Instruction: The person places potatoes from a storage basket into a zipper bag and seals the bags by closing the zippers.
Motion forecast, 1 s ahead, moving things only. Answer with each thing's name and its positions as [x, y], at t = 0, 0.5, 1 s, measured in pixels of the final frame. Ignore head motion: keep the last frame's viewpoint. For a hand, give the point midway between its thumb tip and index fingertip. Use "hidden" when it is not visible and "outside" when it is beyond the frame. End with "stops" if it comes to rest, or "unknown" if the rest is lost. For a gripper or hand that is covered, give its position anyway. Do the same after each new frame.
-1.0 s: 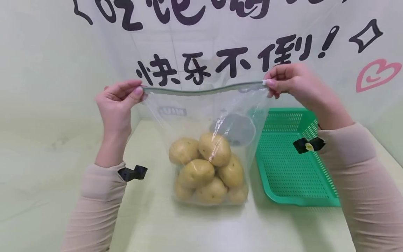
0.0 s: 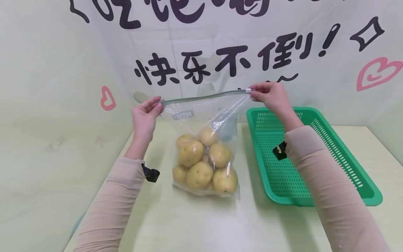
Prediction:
left hand: [156, 101] [165, 109] [168, 114]
right hand: [244, 92] [239, 106] [243, 111]

